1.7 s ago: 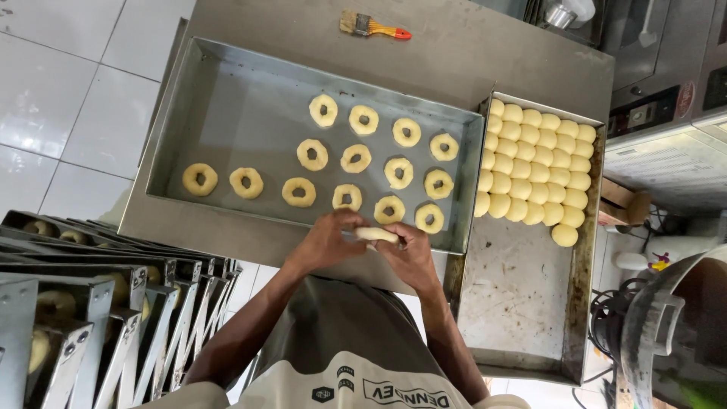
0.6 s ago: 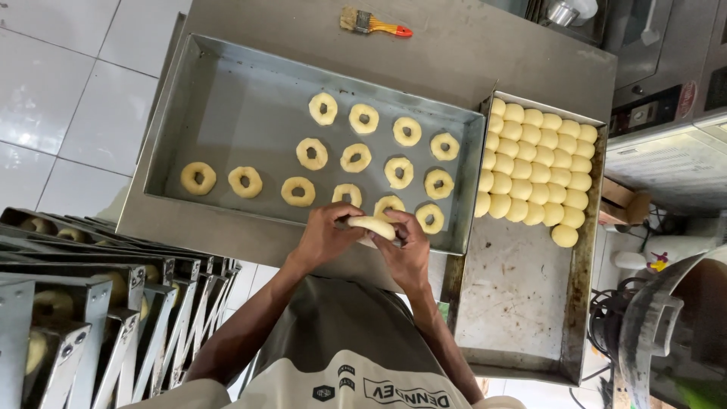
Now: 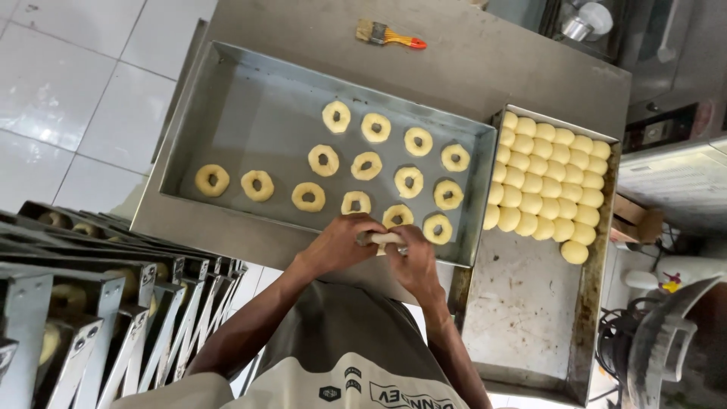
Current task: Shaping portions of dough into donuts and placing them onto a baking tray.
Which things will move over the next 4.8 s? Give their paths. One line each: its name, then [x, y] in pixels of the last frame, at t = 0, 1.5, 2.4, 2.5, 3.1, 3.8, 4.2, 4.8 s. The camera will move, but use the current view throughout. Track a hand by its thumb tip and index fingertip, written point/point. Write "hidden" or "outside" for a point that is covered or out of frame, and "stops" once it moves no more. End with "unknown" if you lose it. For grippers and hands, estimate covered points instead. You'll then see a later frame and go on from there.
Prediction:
pale yellow dough piece: [386, 240] [288, 152] [281, 154] stops
pale yellow dough piece: [575, 252] [575, 252] [575, 252] [575, 252] [584, 250] [418, 252] [410, 241] [402, 244]
left hand: [376, 249]/[386, 228] [288, 149]/[293, 141] [295, 156]/[273, 126] [295, 162]/[270, 134] [293, 203]/[272, 178] [419, 262]/[416, 236] [401, 251]/[405, 213] [395, 247]/[398, 206]
right hand: [389, 246]/[388, 231] [419, 256]/[427, 236] [553, 271]/[547, 261] [565, 269]/[561, 264] [571, 236]/[570, 242] [409, 260]/[440, 228] [406, 254]/[435, 219] [405, 253]/[427, 222]

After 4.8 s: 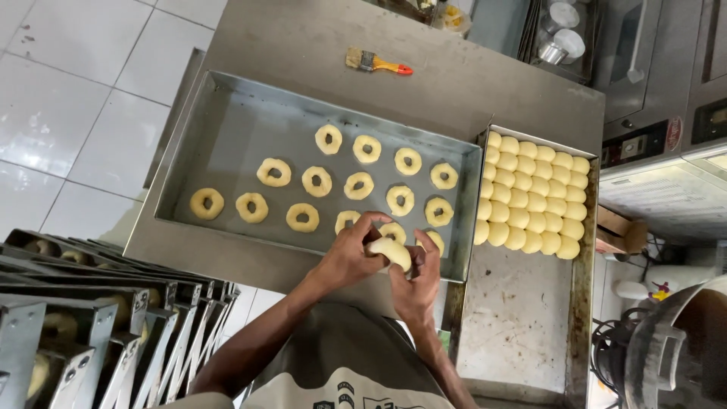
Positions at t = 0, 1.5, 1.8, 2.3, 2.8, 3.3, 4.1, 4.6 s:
pale yellow dough piece: [391, 252] [397, 255] [397, 251] [394, 249] [390, 235] [385, 241] [388, 246] [382, 249]
left hand: [386, 257]/[388, 216] [385, 263]/[396, 219] [384, 258]/[390, 241] [384, 253]/[391, 217] [378, 243]/[380, 206] [373, 239]/[377, 188] [380, 262]/[385, 214] [375, 249]/[382, 232]
right hand: [396, 263]/[416, 232] [387, 270]/[404, 220] [395, 260]/[417, 222] [394, 254]/[397, 240] [389, 240]/[391, 229] [389, 243]/[394, 226] [387, 260]/[395, 216] [388, 249]/[394, 218]

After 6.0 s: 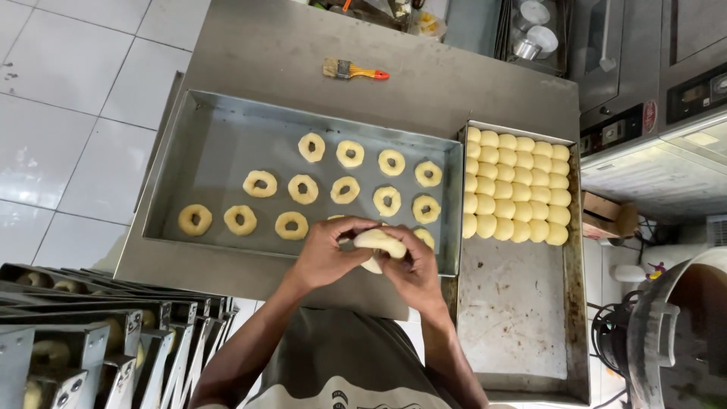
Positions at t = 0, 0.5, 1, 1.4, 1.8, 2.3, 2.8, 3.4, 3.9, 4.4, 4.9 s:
left hand: [372, 248]/[377, 223] [367, 245]/[373, 215] [369, 242]/[372, 227] [368, 248]/[369, 238] [367, 248]/[371, 226] [372, 261]/[374, 238] [370, 263]/[375, 219] [369, 258]/[377, 232] [368, 259]/[371, 239] [371, 251]/[374, 239] [369, 257]/[371, 222]
right hand: [379, 255]/[380, 229] [385, 245]/[379, 227] [384, 241]/[383, 226] [382, 243]/[379, 234] [376, 249]/[378, 222] [378, 259]/[375, 240] [377, 254]/[379, 239] [382, 253]/[389, 215] [382, 256]/[384, 230] [375, 258]/[376, 224] [373, 254]/[373, 238]

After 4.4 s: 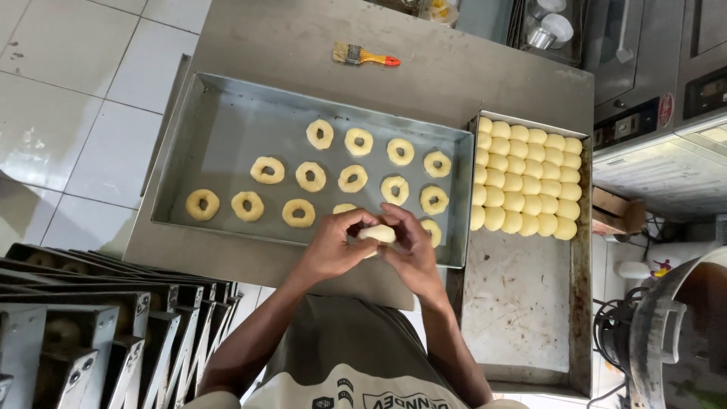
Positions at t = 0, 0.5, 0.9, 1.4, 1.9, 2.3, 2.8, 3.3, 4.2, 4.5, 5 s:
pale yellow dough piece: [376, 236] [378, 231] [368, 228] [371, 227] [363, 229] [362, 228] [379, 233] [378, 235] [373, 241] [377, 246] [382, 248]
left hand: [376, 240]/[379, 227] [374, 245]/[376, 210] [372, 231]/[369, 222] [368, 234]/[372, 198] [364, 244]/[368, 209] [358, 233]/[353, 220] [381, 242]/[379, 228] [377, 239]/[384, 207] [374, 245]/[370, 235] [365, 252]/[372, 241] [372, 256]/[380, 223]
right hand: [380, 246]/[381, 211] [378, 242]/[378, 226] [370, 235]/[372, 206] [376, 234]/[376, 213] [367, 238]/[365, 203] [368, 232]/[368, 215] [381, 239]/[379, 219] [383, 240]/[381, 229] [380, 242]/[378, 236] [383, 245]/[383, 240] [390, 245]/[391, 242]

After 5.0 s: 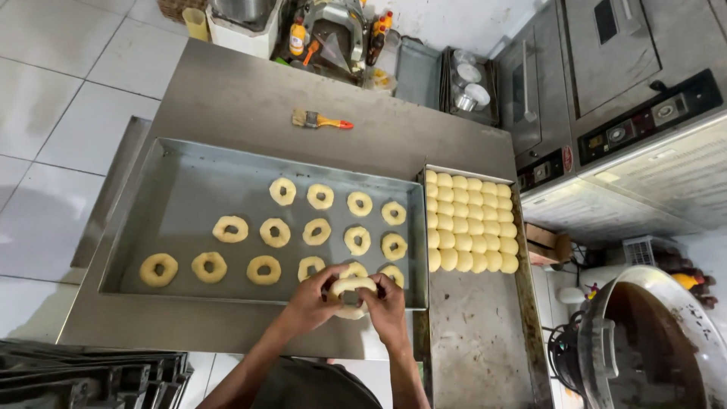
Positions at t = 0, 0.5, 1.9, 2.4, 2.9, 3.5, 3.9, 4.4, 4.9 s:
pale yellow dough piece: [352, 294] [347, 285] [203, 228] stops
pale yellow dough piece: [434, 260] [434, 260] [434, 260] [451, 259] [452, 264] [477, 305] [421, 279] [401, 293] [397, 269]
left hand: [342, 303]/[348, 269] [349, 292]/[352, 267] [200, 220]/[186, 187] [276, 284]/[272, 266] [335, 295]/[336, 274] [408, 311]/[413, 290] [419, 284]/[414, 269] [393, 304]/[398, 279] [388, 281]/[387, 248]
right hand: [359, 290]/[360, 286] [366, 297]/[360, 279] [452, 273]/[444, 264] [445, 246]/[451, 240] [450, 262]/[451, 259] [465, 319]/[478, 302] [416, 294]/[435, 264] [393, 305]/[404, 275] [395, 282]/[416, 244]

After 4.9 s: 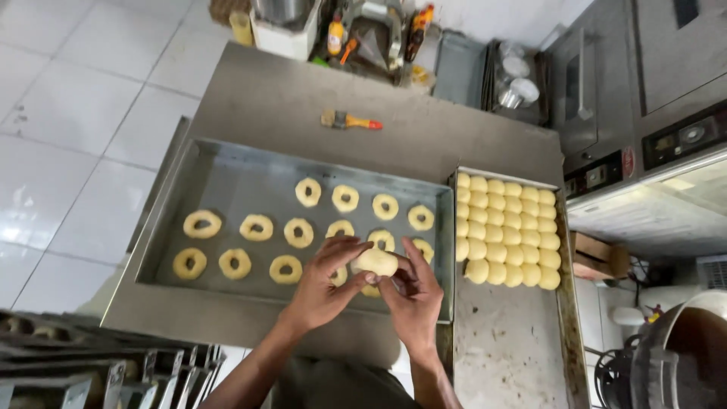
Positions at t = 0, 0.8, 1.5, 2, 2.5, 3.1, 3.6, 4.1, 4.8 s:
pale yellow dough piece: [376, 264] [363, 265] [364, 277] [364, 273] [359, 284] [359, 281] stops
left hand: [370, 276]/[369, 241] [359, 277]/[355, 250] [361, 291]/[360, 253] [361, 281]/[352, 230] [350, 282]/[351, 241] [353, 294]/[353, 278] [348, 291]/[357, 271] [343, 278]/[354, 250] [352, 290]/[351, 246]
right hand: [380, 278]/[406, 239] [368, 286]/[375, 257] [366, 287]/[395, 250] [368, 281]/[395, 247] [366, 286]/[362, 270] [360, 287]/[357, 272] [361, 279]/[360, 262] [362, 280]/[367, 244] [357, 289]/[358, 257]

